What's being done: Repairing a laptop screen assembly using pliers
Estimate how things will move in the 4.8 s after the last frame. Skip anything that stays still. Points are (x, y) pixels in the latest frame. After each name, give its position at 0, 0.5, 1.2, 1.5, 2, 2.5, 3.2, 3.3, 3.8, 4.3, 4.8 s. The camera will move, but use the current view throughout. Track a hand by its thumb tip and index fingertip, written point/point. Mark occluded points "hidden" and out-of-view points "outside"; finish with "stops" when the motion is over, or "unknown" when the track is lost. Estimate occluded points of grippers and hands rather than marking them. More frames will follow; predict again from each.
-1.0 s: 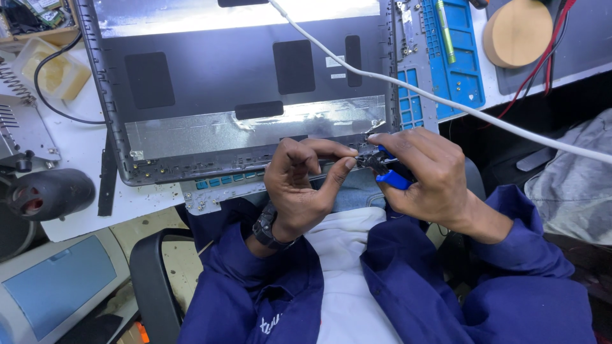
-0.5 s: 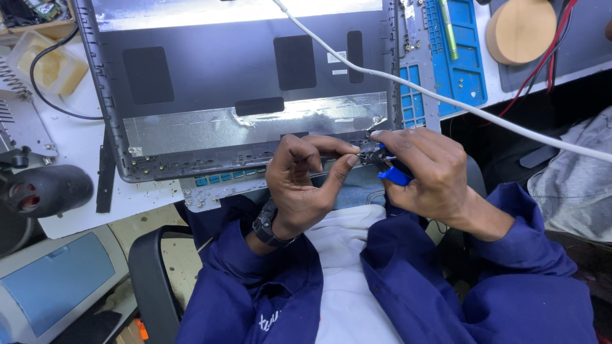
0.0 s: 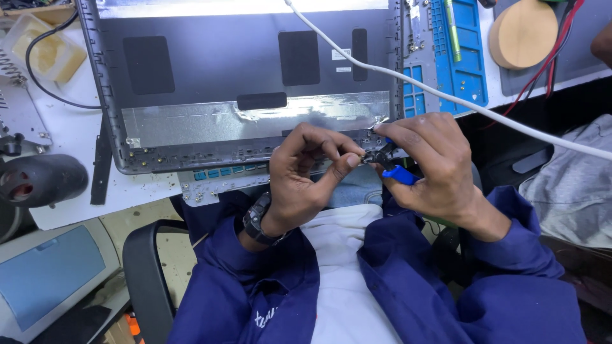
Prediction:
left hand: (358, 155)/(337, 158) (353, 153)/(329, 151) (354, 158)/(327, 153) (354, 161)/(320, 152) (356, 160)/(322, 153) (352, 156)/(318, 155) (352, 154)/(316, 162) (352, 155)/(315, 163) (352, 158)/(315, 166) (353, 157)/(327, 150) (356, 161)/(325, 149)
right hand: (374, 157)/(374, 130) (371, 158)/(372, 130) (376, 162)/(372, 137) (378, 165)/(376, 141) (390, 162)/(378, 145) (383, 165)/(377, 134) (372, 159)/(374, 143) (372, 159)/(374, 144) (388, 163)/(377, 148) (390, 152)/(385, 139) (390, 156)/(389, 131)

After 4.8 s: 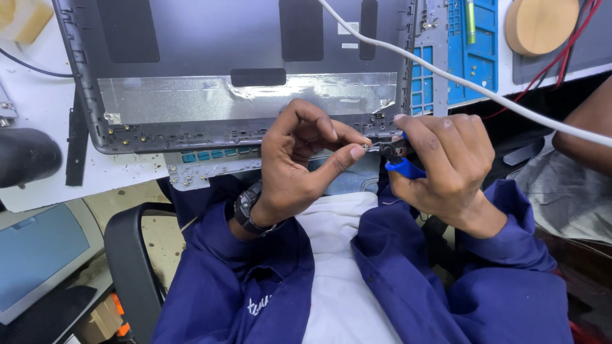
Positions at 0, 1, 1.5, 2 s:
left hand: (363, 150)/(330, 136) (363, 149)/(328, 154) (361, 148)/(328, 159) (363, 150)/(325, 163)
right hand: (397, 146)/(398, 118) (394, 147)/(391, 126) (391, 153)/(386, 133) (387, 154)/(382, 134)

